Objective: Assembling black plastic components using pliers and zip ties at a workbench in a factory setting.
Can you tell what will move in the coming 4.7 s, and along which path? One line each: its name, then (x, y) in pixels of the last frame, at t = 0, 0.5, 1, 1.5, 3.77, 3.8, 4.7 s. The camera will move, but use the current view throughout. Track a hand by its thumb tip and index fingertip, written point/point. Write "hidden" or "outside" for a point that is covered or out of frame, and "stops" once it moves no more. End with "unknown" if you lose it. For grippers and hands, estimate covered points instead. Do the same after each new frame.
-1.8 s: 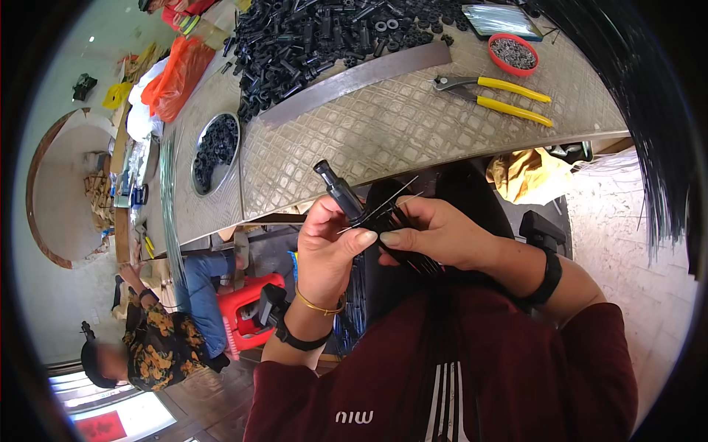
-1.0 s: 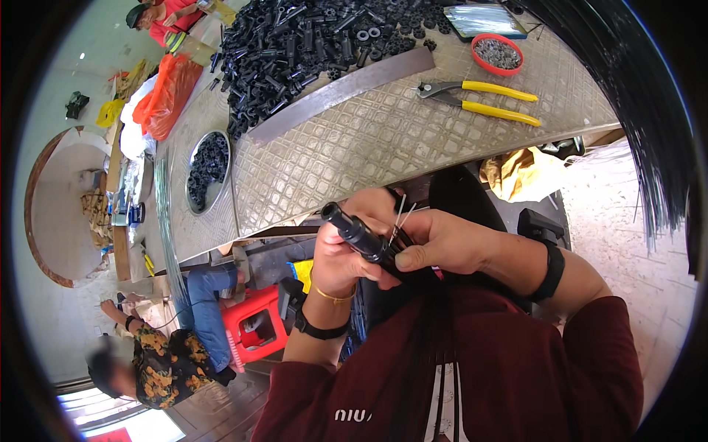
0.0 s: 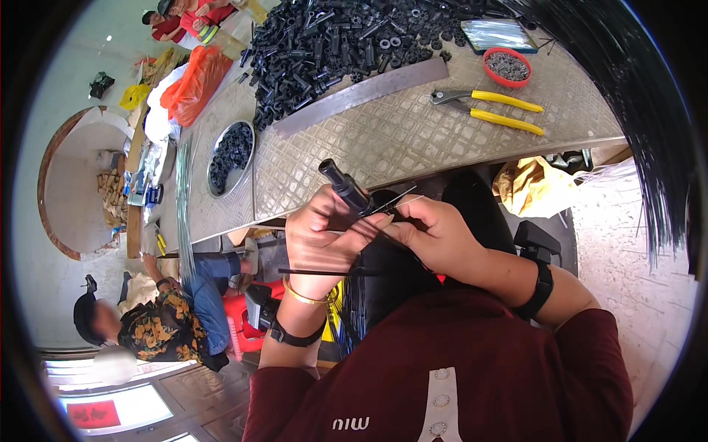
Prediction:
black rib bundle with plastic hub and wire: (371, 212) (363, 213) (364, 218) (372, 216) (327, 223) stops
left hand: (378, 214)/(363, 206) (371, 215)/(359, 209) (369, 222)/(361, 204) (358, 215)/(352, 192) (347, 221)/(336, 212) (349, 222)/(338, 215) (352, 217)/(340, 211)
right hand: (386, 230)/(388, 221) (379, 230)/(389, 230) (379, 237)/(391, 232) (382, 232)/(379, 222) (354, 236)/(357, 228) (356, 235)/(358, 227) (356, 230)/(371, 225)

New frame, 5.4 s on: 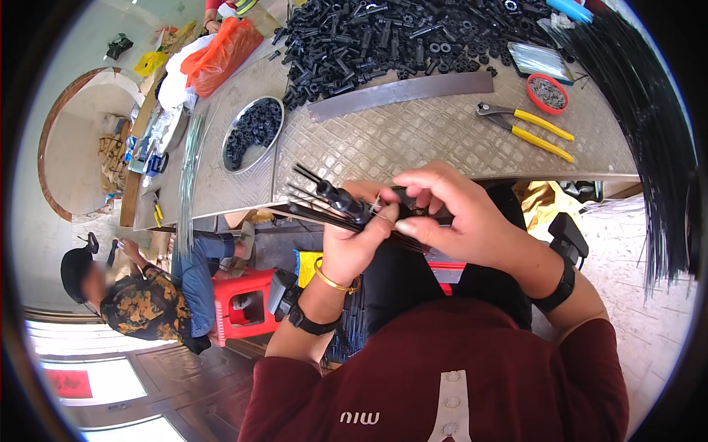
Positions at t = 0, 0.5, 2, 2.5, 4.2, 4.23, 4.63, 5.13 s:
black rib bundle with plastic hub and wire: (360, 214) (375, 217) (412, 191) (406, 200) (414, 193) (414, 193) (411, 191) (414, 220)
yellow-handled pliers: (523, 124) (523, 124) (523, 124) (523, 123) (501, 171) (502, 172) (500, 168) (506, 223)
left hand: (392, 215)/(376, 204) (407, 222)/(394, 209) (436, 198)/(425, 189) (433, 204)/(421, 194) (460, 208)/(432, 186) (460, 207)/(432, 185) (460, 203)/(430, 186) (452, 252)/(425, 211)
right hand: (413, 223)/(408, 190) (408, 223)/(417, 216) (437, 190)/(438, 181) (524, 143)/(529, 126) (534, 167)/(529, 149) (535, 167)/(530, 149) (535, 165)/(530, 148) (532, 252)/(530, 232)

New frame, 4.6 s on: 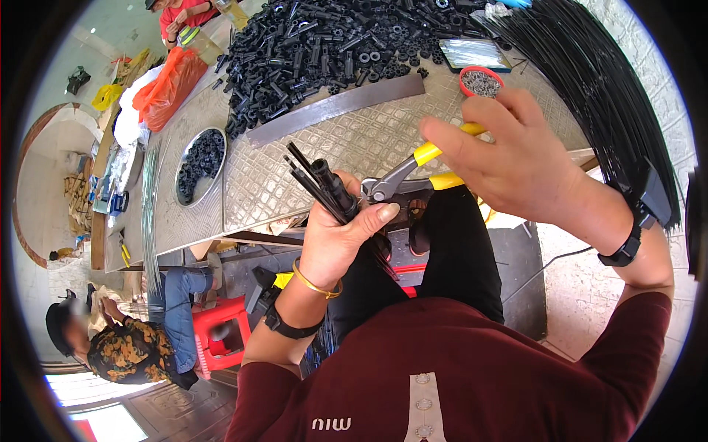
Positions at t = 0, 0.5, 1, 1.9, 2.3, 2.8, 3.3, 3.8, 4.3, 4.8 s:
black rib bundle with plastic hub and wire: (344, 207) (348, 234) (339, 256) (339, 252) (336, 246) (335, 239) (345, 249) (344, 251) (322, 227) (308, 214)
yellow-handled pliers: (427, 170) (443, 223) (428, 281) (430, 272) (424, 261) (425, 241) (430, 266) (430, 266) (415, 227) (390, 191)
left hand: (394, 210)/(362, 199) (388, 261)/(360, 224) (383, 295)/(356, 248) (384, 285)/(367, 238) (381, 282)/(367, 231) (383, 273)/(365, 229) (391, 291)/(387, 245) (391, 285)/(390, 250) (354, 254)/(360, 199) (270, 218)/(337, 185)
right hand: (465, 161)/(456, 145) (476, 247)/(473, 228) (469, 275)/(444, 316) (467, 295)/(423, 250) (465, 280)/(435, 262) (478, 254)/(439, 219) (463, 269)/(465, 288) (459, 271)/(459, 287) (446, 257)/(442, 256) (446, 184)/(429, 163)

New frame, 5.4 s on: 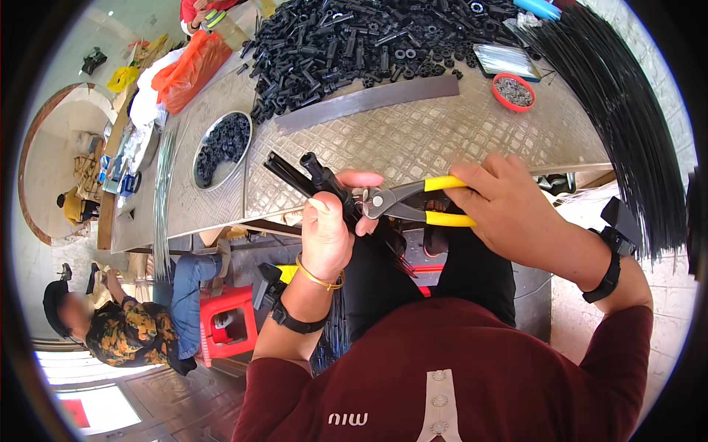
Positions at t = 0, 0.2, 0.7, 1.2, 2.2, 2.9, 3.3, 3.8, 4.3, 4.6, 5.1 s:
black rib bundle with plastic hub and wire: (343, 202) (345, 210) (387, 211) (390, 240) (351, 235) (356, 226) (355, 223) (343, 209) (349, 200) (351, 194) (321, 192)
yellow-handled pliers: (428, 201) (433, 225) (462, 226) (463, 254) (435, 252) (436, 262) (438, 258) (431, 232) (428, 204) (463, 155) (507, 78)
left hand: (310, 204)/(376, 182) (325, 222)/(382, 186) (420, 246)/(399, 218) (416, 274)/(407, 229) (397, 268)/(385, 232) (348, 254)/(405, 226) (344, 252)/(404, 224) (321, 210)/(384, 194) (337, 202)/(383, 197) (316, 186)/(373, 163) (261, 185)/(348, 153)
right hand: (474, 214)/(463, 196) (474, 254)/(469, 253) (496, 282)/(467, 252) (490, 277)/(461, 238) (479, 273)/(443, 237) (468, 269)/(462, 289) (465, 266)/(461, 282) (450, 257)/(447, 245) (476, 211)/(463, 204) (504, 163)/(494, 148) (528, 95)/(521, 81)

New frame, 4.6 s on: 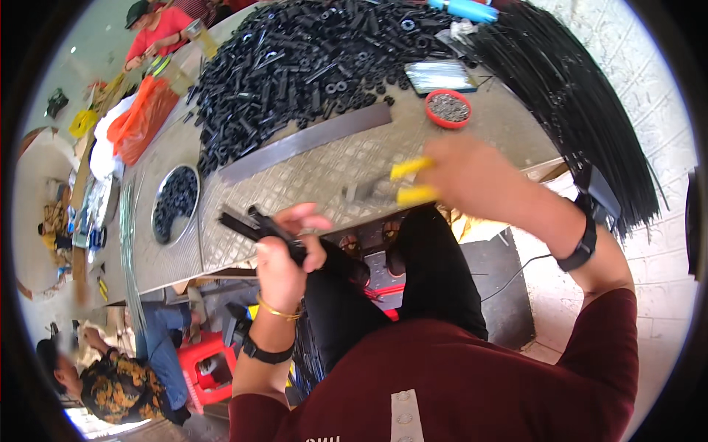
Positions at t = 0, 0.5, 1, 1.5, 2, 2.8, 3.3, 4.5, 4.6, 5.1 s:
black rib bundle with plastic hub and wire: (290, 245) (263, 246) (264, 243) (277, 254) (278, 252) (292, 255) (317, 261) (318, 276) stops
yellow-handled pliers: (398, 186) (442, 94) (435, 96) (431, 91) (427, 97) (450, 59) (341, 212) (343, 224) (343, 224) (340, 230)
left hand: (254, 245)/(309, 209) (208, 247)/(283, 204) (218, 248)/(292, 210) (230, 258)/(301, 217) (244, 258)/(309, 219) (258, 264)/(321, 223) (363, 271)/(333, 213) (311, 302)/(329, 225) (313, 302)/(327, 225) (319, 293)/(329, 229)
right hand: (442, 186)/(429, 172) (465, 107)/(457, 94) (459, 108)/(452, 97) (455, 107)/(445, 97) (450, 113)/(442, 101) (449, 84)/(451, 90) (352, 259)/(352, 263) (345, 264)/(345, 271) (344, 265)/(343, 271) (345, 268)/(337, 265)

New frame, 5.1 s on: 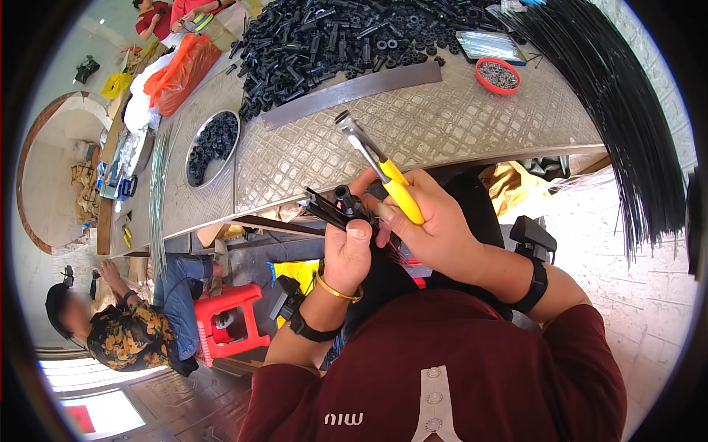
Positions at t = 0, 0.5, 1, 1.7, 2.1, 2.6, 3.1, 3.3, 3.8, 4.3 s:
black rib bundle with plastic hub and wire: (357, 215) (358, 213) (358, 216) (342, 230) (336, 227) (334, 230) (326, 225) (330, 228) (257, 216) (376, 253)
yellow-handled pliers: (385, 171) (382, 171) (375, 190) (423, 222) (416, 213) (411, 219) (403, 216) (416, 213) (442, 132) (427, 128)
left hand: (358, 229)/(372, 173) (360, 225)/(372, 175) (357, 231)/(366, 170) (394, 252)/(367, 214) (390, 251)/(359, 205) (387, 246)/(359, 212) (379, 238)/(350, 208) (384, 248)/(359, 209) (284, 194)/(273, 182) (196, 228)/(217, 222)
right hand: (386, 210)/(377, 207) (386, 214)/(376, 201) (383, 224)/(370, 202) (457, 233)/(451, 221) (452, 222)/(436, 203) (448, 224)/(435, 209) (436, 221)/(425, 205) (453, 217)/(440, 199) (460, 161)/(459, 141) (482, 251)/(447, 215)

